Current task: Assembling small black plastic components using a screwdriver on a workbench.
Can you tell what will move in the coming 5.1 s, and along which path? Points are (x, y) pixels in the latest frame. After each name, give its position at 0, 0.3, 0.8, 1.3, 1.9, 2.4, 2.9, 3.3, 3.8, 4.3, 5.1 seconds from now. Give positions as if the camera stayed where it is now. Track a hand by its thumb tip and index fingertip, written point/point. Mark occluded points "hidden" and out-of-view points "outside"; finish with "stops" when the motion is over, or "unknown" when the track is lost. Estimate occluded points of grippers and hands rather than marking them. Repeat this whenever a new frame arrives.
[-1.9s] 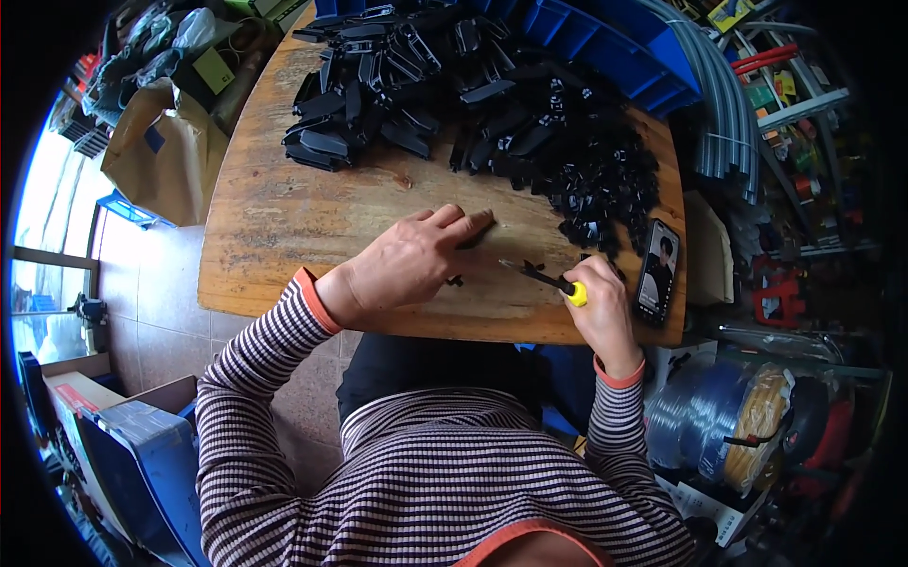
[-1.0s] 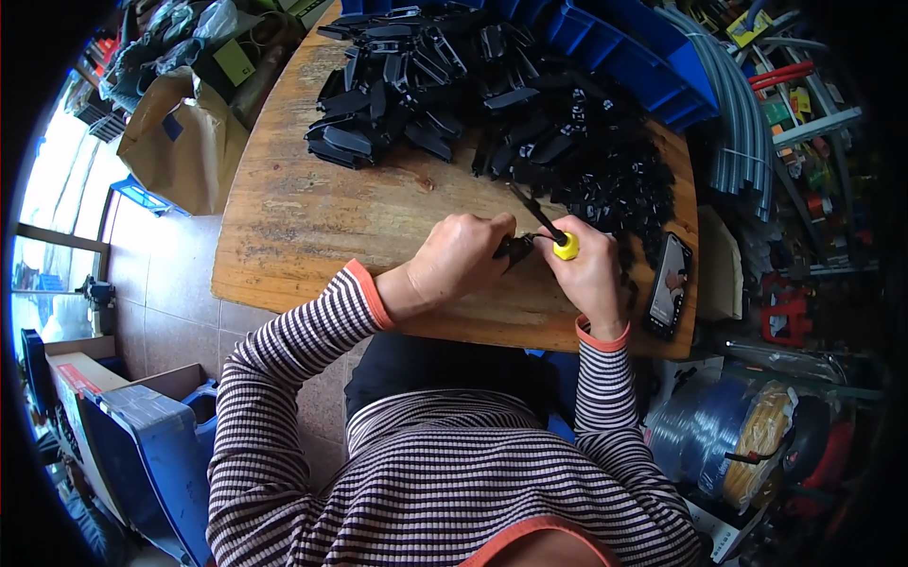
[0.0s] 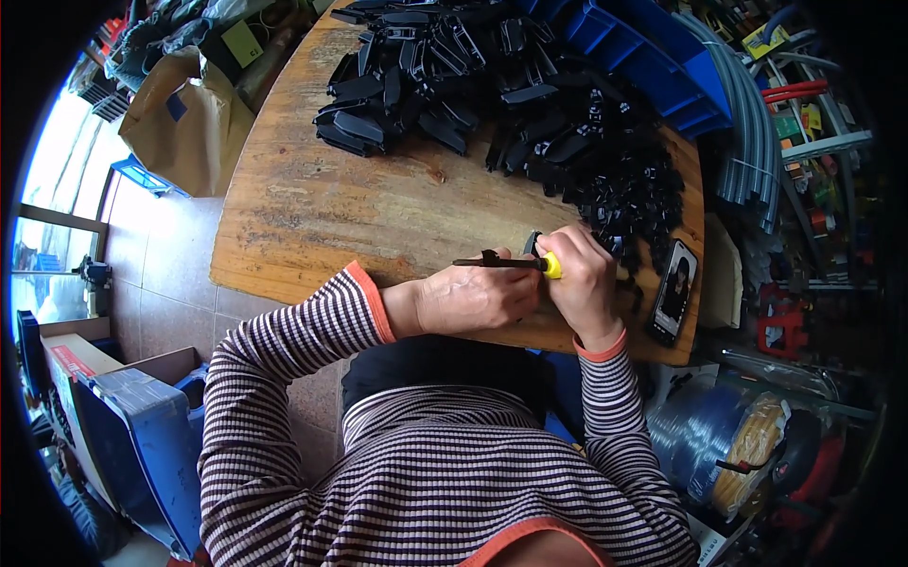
yellow-handled screwdriver: (545, 265) (657, 217) (621, 221) (609, 219) (574, 240) (581, 232) (552, 225) (546, 238) (574, 220) (638, 208) (612, 233)
bunch of black plastic clips: (532, 249) (536, 252) (529, 276) (491, 162) (487, 242) (506, 229) (515, 282) (521, 288) (520, 289) (523, 282) (507, 250)
black plastic clip: hidden hidden hidden hidden (497, 199) (513, 217) (523, 232) (528, 226) (524, 230) (530, 220) hidden
left hand: (506, 309)/(527, 291) (507, 310)/(530, 292) (516, 274)/(534, 260) (476, 165)/(484, 144) (475, 226)/(485, 206) (492, 234)/(499, 212) (495, 281)/(521, 260) (508, 288)/(530, 261) (505, 287)/(527, 264) (514, 268)/(539, 252) (487, 167)/(507, 145)
right hand: (548, 252)/(550, 239) (548, 201)/(554, 199) (604, 213)/(616, 209) (602, 220)/(609, 208) (560, 239)/(562, 224) (554, 237)/(560, 225) (542, 222)/(548, 209) (542, 234)/(547, 219) (545, 212)/(555, 209) (605, 200)/(614, 196) (595, 234)/(607, 222)

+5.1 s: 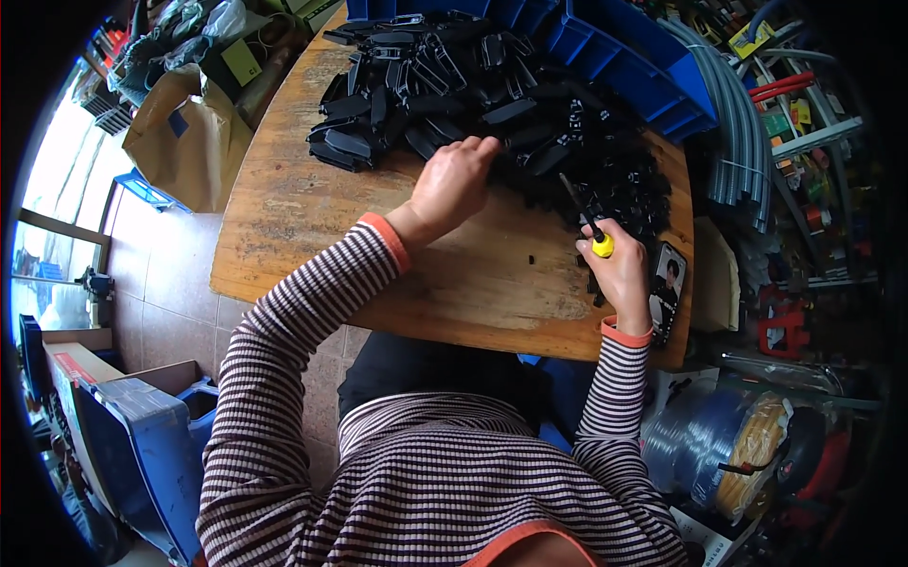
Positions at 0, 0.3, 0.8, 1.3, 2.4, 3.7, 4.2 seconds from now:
yellow-handled screwdriver: (599, 240) (592, 240) (579, 232) (548, 211) (550, 237) (562, 228) (554, 244)
bunch of black plastic clips: (494, 258) (488, 247) (487, 233) (499, 285) (542, 311) (527, 268) (586, 88)
black plastic clip: hidden (485, 183) (500, 208) (496, 226) (528, 249) (536, 246) hidden
left hand: (475, 179)/(494, 157) (454, 235)/(481, 216) (460, 230)/(483, 208) (475, 280)/(497, 261) (525, 315)/(535, 291) (496, 268)/(519, 242) (588, 117)/(580, 84)
right hand: (583, 241)/(594, 228) (576, 245)/(580, 234) (565, 234)/(570, 225) (534, 218)/(543, 211) (546, 239)/(552, 228) (551, 231)/(562, 220) (549, 244)/(561, 243)

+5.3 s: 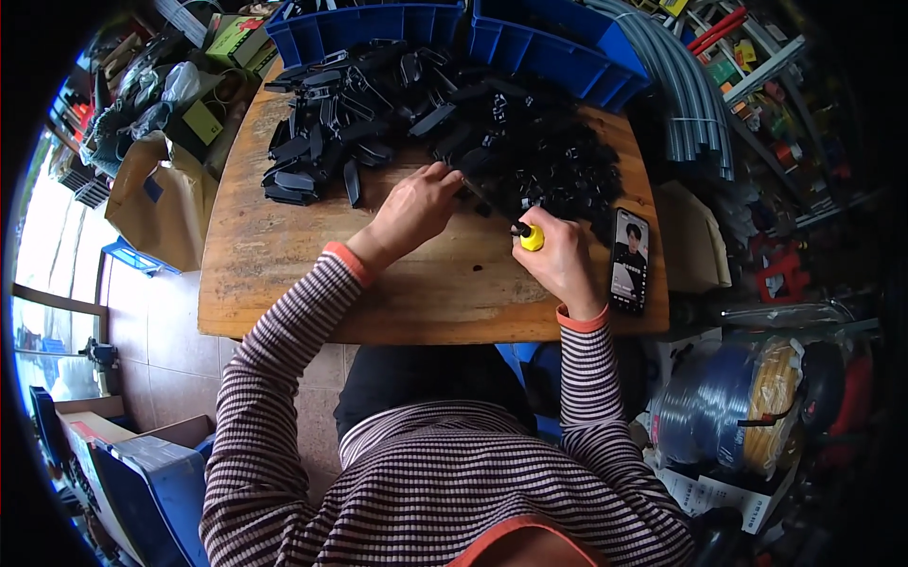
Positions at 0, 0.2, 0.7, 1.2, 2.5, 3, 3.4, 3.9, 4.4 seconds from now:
yellow-handled screwdriver: (526, 234) (512, 231) (494, 222) (468, 234) (524, 210) (515, 218) (500, 216) (459, 230) (468, 221)
black plastic clip: (463, 191) (446, 221) (449, 235) (448, 241) hidden (455, 246) (436, 277) hidden hidden
left hand: (453, 193)/(461, 181) (439, 239)/(443, 224) (436, 291)/(459, 265) (440, 295)/(458, 270) (432, 178)/(435, 161) (431, 228)/(458, 217) (427, 273)/(454, 254) (440, 291)/(454, 274) (448, 290)/(459, 276)
right hand: (519, 239)/(523, 224) (503, 240)/(510, 224) (475, 224)/(482, 217) (460, 231)/(463, 222) (504, 215)/(517, 213) (488, 219)/(502, 219) (472, 216)/(485, 211) (460, 229)/(453, 215) (460, 228)/(458, 214)

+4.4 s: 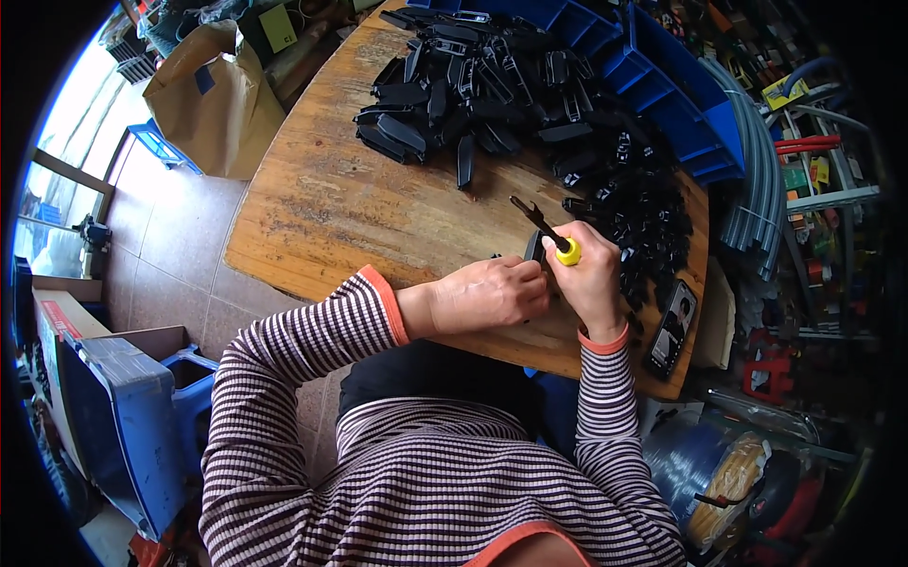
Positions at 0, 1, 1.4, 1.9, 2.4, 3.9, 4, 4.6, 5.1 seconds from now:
yellow-handled screwdriver: (563, 247) (614, 222) (591, 243) (661, 268) (578, 250) (591, 216) (597, 217) (577, 263) (584, 273)
black plastic clip: hidden (526, 290) (543, 222) hidden hidden (474, 198) (473, 192) (476, 220) hidden
black plastic clip: (535, 251) (537, 233) hidden hidden hidden hidden hidden hidden hidden
black plastic clip: (465, 160) (465, 160) (465, 160) (465, 160) (465, 160) hidden hidden (476, 173) (500, 227)
left hand: (518, 304)/(535, 296) (534, 286)/(547, 278) (528, 229)/(546, 206) (564, 209)/(588, 204) (503, 297)/(530, 285) (461, 196)/(484, 181) (458, 186)/(483, 172) (456, 199)/(478, 192) (486, 208)/(506, 205)
right hand: (551, 249)/(559, 237) (590, 218)/(602, 213) (577, 242)/(594, 239) (635, 255)/(640, 256) (556, 244)/(568, 237) (582, 218)/(590, 210) (585, 218)/(593, 210) (567, 263)/(578, 253) (568, 268)/(575, 258)

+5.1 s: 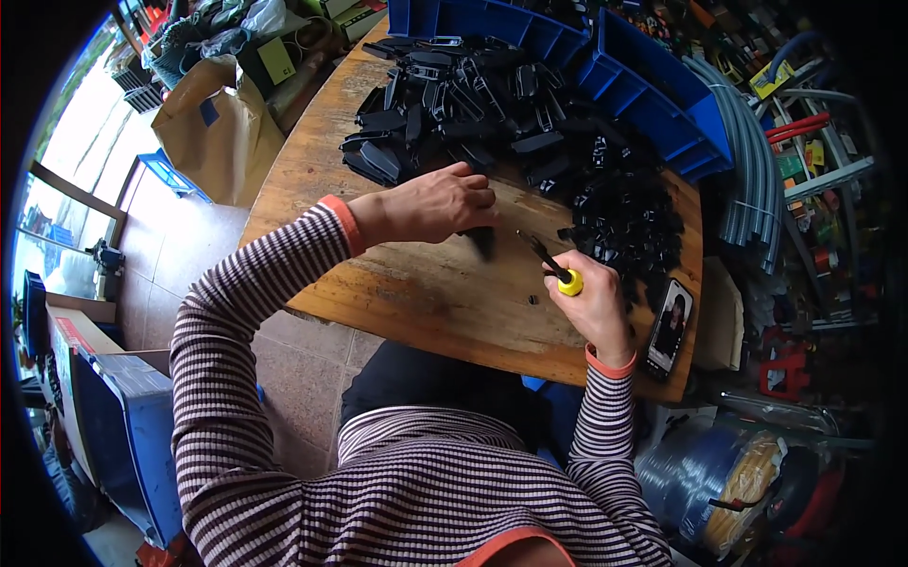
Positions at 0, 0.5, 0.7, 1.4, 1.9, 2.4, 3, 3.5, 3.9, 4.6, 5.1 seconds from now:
yellow-handled screwdriver: (566, 278) (577, 266) (587, 256) (575, 260) (571, 246) (542, 237) (557, 188) (565, 236) (545, 245) (572, 234) (575, 235)
black plastic clip: hidden hidden hidden (484, 255) (510, 298) hidden hidden (496, 236) (663, 12) hidden hidden
black plastic clip: (481, 240) (511, 212) (509, 227) (484, 205) (513, 239) (513, 243) (516, 248) hidden hidden hidden hidden
black plastic clip: hidden hidden hidden hidden hidden hidden hidden hidden hidden (492, 234) (516, 252)
left hand: (468, 222)/(487, 218) (488, 214)/(492, 198) (492, 220)/(494, 203) (469, 249)/(497, 243) (502, 289)/(521, 276) (504, 301)/(515, 289) (504, 300)/(519, 289) (496, 246)/(509, 231) (670, 24)/outside (491, 229)/(502, 198) (483, 280)/(514, 271)
right hand: (549, 274)/(556, 264) (556, 264)/(569, 255) (561, 254)/(575, 247) (554, 256)/(567, 247) (549, 242)/(561, 234) (531, 235)/(536, 224) (522, 181)/(528, 180) (567, 238)/(564, 226) (554, 244)/(551, 231) (566, 239)/(571, 226) (546, 232)/(556, 226)

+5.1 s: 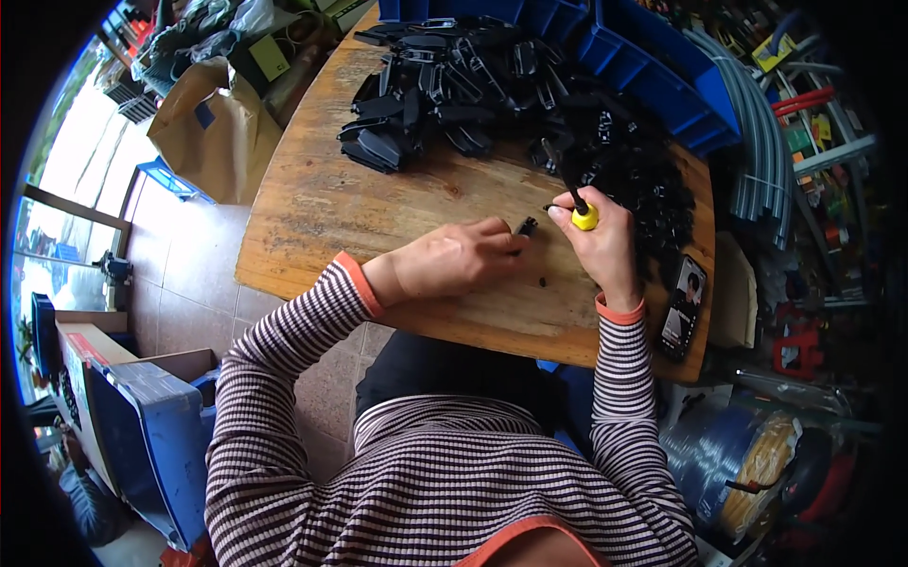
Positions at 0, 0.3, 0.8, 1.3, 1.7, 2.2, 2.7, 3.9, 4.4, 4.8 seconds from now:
yellow-handled screwdriver: (583, 213) (554, 222) (549, 238) (555, 233) (625, 179) (580, 193) (593, 191) (551, 222) (647, 173) (633, 192)
black plastic clip: (524, 232) (529, 231) (533, 228) (529, 234) (530, 228) (502, 166) hidden (518, 287) (517, 291) (523, 270)
black plastic clip: hidden hidden hidden hidden hidden hidden (536, 245) (523, 226) (522, 233) hidden
left hand: (491, 263)/(522, 252) (504, 277)/(533, 265) (512, 279)/(534, 265) (509, 283)/(529, 268) (515, 276)/(536, 263) (485, 167)/(506, 151) (518, 281)/(530, 271) (506, 275)/(526, 256) (501, 286)/(523, 264) (520, 266)/(544, 251)
right hand: (554, 211)/(563, 204) (542, 221)/(548, 213) (543, 232)/(544, 220) (539, 228)/(544, 219) (582, 160)/(587, 160) (574, 199)/(579, 183) (576, 193)/(586, 183) (533, 220)/(541, 212) (541, 172)/(547, 167) (602, 185)/(610, 185)

